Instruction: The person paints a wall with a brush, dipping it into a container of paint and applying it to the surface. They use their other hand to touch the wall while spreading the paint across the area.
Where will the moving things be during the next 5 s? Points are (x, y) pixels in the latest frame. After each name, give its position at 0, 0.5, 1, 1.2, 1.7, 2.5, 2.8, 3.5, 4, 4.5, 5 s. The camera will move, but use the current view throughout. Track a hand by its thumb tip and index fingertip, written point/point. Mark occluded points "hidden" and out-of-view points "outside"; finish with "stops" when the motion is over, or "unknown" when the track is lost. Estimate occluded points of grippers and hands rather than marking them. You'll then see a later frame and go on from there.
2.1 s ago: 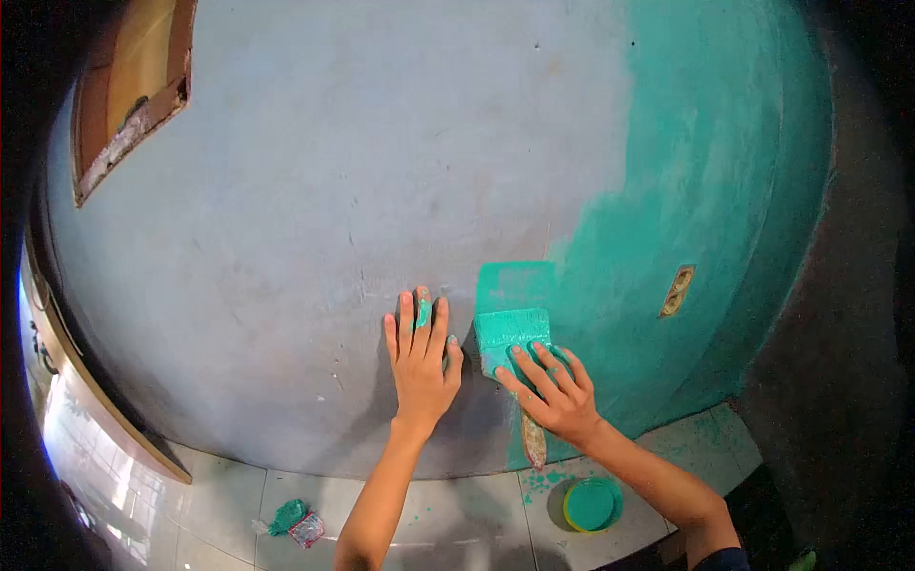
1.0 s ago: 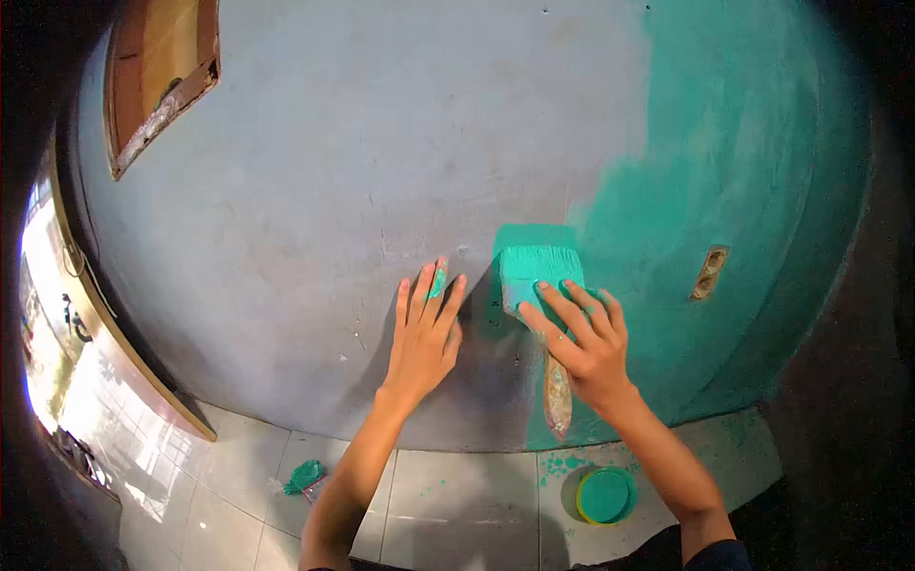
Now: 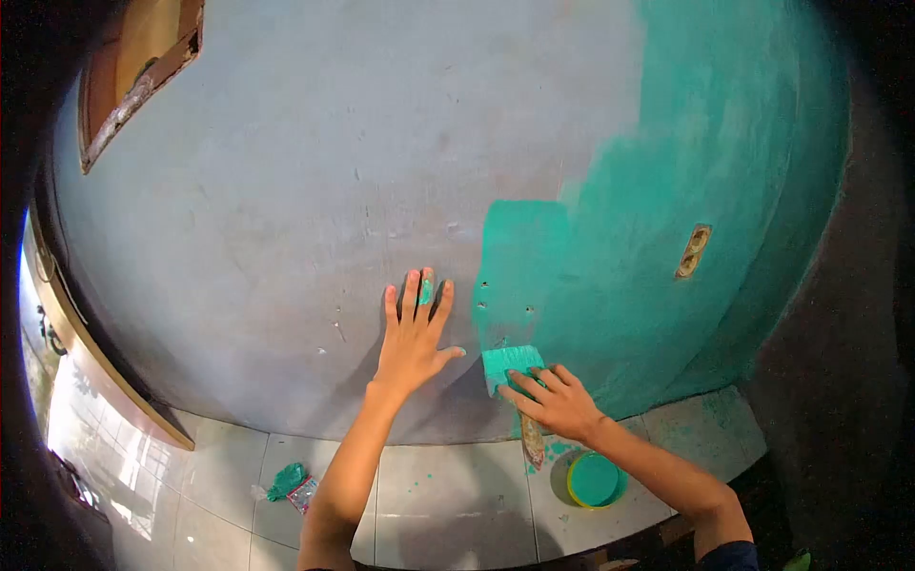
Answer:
wide paintbrush with wooden handle: (520, 391) (527, 333) (516, 358) (522, 344) (535, 354) (553, 262) (535, 285) (512, 402) (528, 395) (525, 399) (523, 414)
left hand: (458, 349)/(444, 280) (455, 351)/(444, 281) (456, 347)/(444, 279) (454, 347)/(446, 280) (455, 348)/(445, 280) (471, 300)/(449, 241) (459, 301)/(448, 246) (450, 317)/(454, 277) (448, 332)/(451, 294) stops
right hand: (528, 398)/(504, 382) (525, 344)/(508, 326) (519, 367)/(498, 345) (521, 354)/(503, 333) (534, 355)/(516, 329) (545, 269)/(528, 243) (531, 294)/(519, 273) (516, 409)/(495, 396) (531, 401)/(511, 389) (527, 403)/(506, 394) (529, 417)/(508, 407)

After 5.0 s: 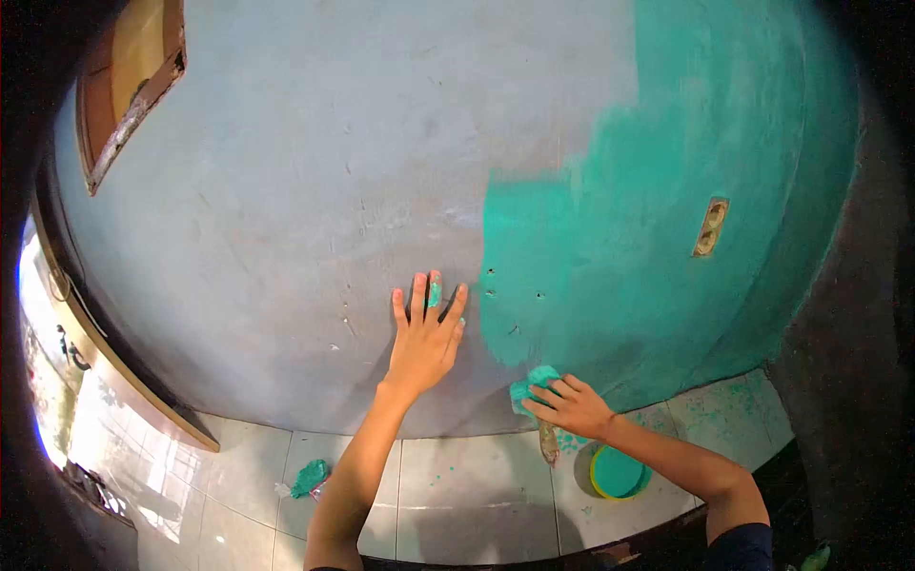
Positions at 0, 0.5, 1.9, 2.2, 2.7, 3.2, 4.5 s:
wide paintbrush with wooden handle: (540, 404) (559, 366) (524, 411) (520, 378) (520, 379) (534, 391) (527, 426)
right hand: (546, 407)/(525, 397) (563, 368)/(544, 349) (531, 411)/(505, 402) (528, 376)/(505, 365) (529, 379)/(501, 365) (538, 387)/(514, 371) (534, 418)/(512, 407)

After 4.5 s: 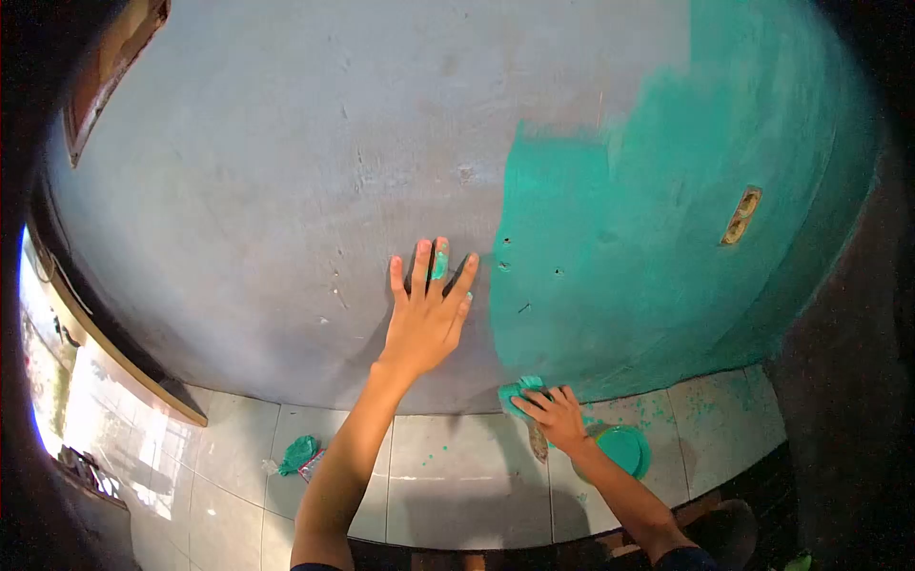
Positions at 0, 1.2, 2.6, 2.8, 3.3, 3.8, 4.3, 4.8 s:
wide paintbrush with wooden handle: (529, 410) (534, 407) (538, 374) (526, 420) (523, 386) (548, 365) (524, 405) (522, 420)
left hand: (463, 295)/(467, 252) (464, 303)/(468, 261) (482, 394)/(465, 360) (482, 390)/(468, 357) (469, 364)/(447, 329) (467, 368)/(451, 335) (474, 382)/(463, 349) (477, 379)/(459, 349)
right hand: (536, 402)/(514, 389) (542, 402)/(515, 390) (539, 373)/(522, 356) (533, 414)/(510, 401) (532, 377)/(510, 359) (555, 358)/(536, 339) (530, 397)/(510, 382) (529, 413)/(509, 399)

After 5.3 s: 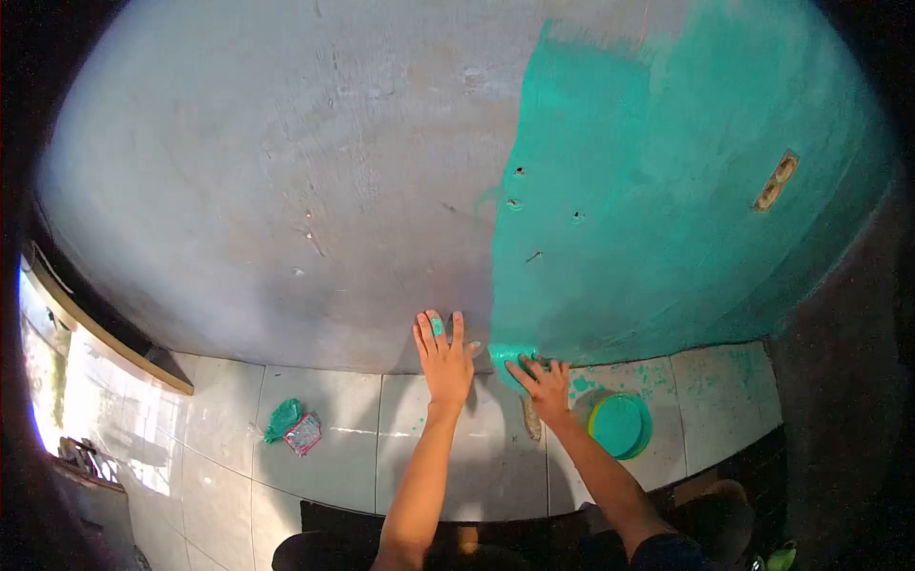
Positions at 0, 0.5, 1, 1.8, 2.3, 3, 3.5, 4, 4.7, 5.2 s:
wide paintbrush with wooden handle: (520, 381) (533, 366) (515, 386) (517, 399) (515, 397) (520, 384) (507, 398) (508, 396) (519, 382) (553, 330)
left hand: (474, 338)/(455, 306) (469, 343)/(451, 309) (473, 340)/(454, 309) (474, 340)/(456, 310) (472, 340)/(454, 312) (472, 341)/(453, 312) (472, 340)/(453, 312) (472, 340)/(451, 314) (468, 342)/(455, 313) (457, 274)/(455, 234)
right hand: (532, 370)/(511, 357) (535, 355)/(520, 342) (525, 381)/(508, 365) (532, 397)/(513, 378) (525, 394)/(510, 375) (530, 379)/(512, 360) (516, 398)/(499, 379) (521, 395)/(502, 378) (526, 376)/(507, 357) (561, 314)/(531, 297)

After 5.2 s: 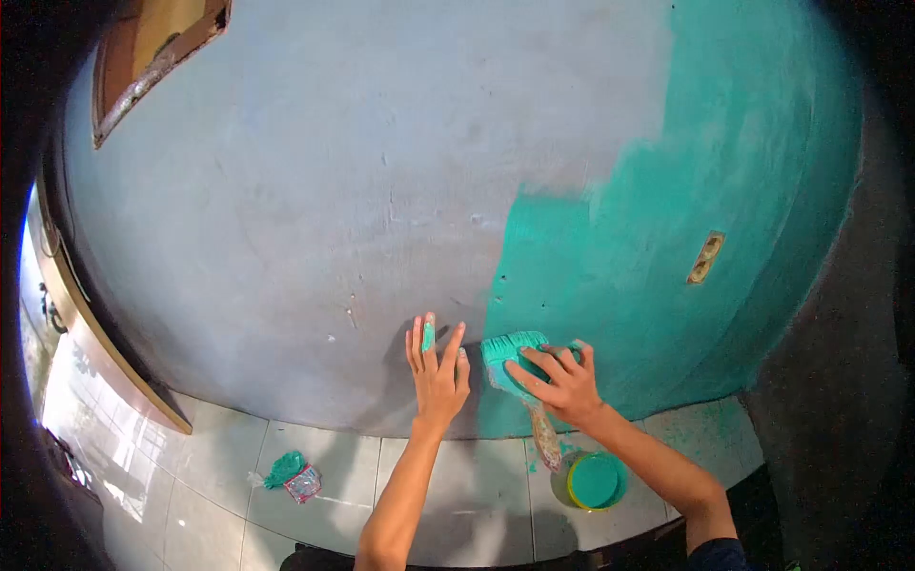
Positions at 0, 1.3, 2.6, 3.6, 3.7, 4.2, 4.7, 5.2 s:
wide paintbrush with wooden handle: (526, 385) (547, 300) (525, 365) (530, 355) (518, 381) (541, 364) (540, 377) (559, 375)
left hand: (457, 348)/(457, 319) (456, 298)/(456, 257) unknown
right hand: (532, 375)/(510, 362) (550, 291)/(537, 270) (529, 355)/(513, 336) (535, 347)/(518, 324) (527, 372)/(507, 355) (547, 361)/(531, 335) (554, 367)/(533, 347) (574, 369)/(557, 342)

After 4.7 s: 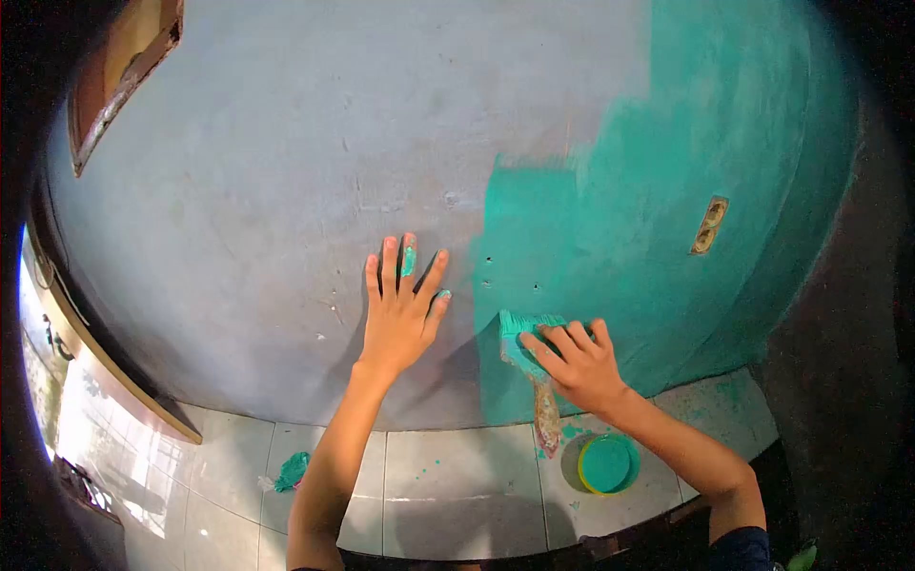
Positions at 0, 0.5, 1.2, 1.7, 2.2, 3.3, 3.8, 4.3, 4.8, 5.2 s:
wide paintbrush with wooden handle: (538, 364) (558, 360) (521, 391) (515, 399) (526, 353) (540, 380) (533, 409) (516, 428) (513, 440) (511, 444)
right hand: (552, 352)/(527, 332) (574, 353)/(554, 325) (531, 381)/(507, 365) (526, 389)/(505, 376) (529, 346)/(513, 326) (545, 373)/(528, 355) (541, 400)/(519, 387) (526, 423)/(506, 407) (522, 436)/(501, 424) (521, 442)/(500, 429)

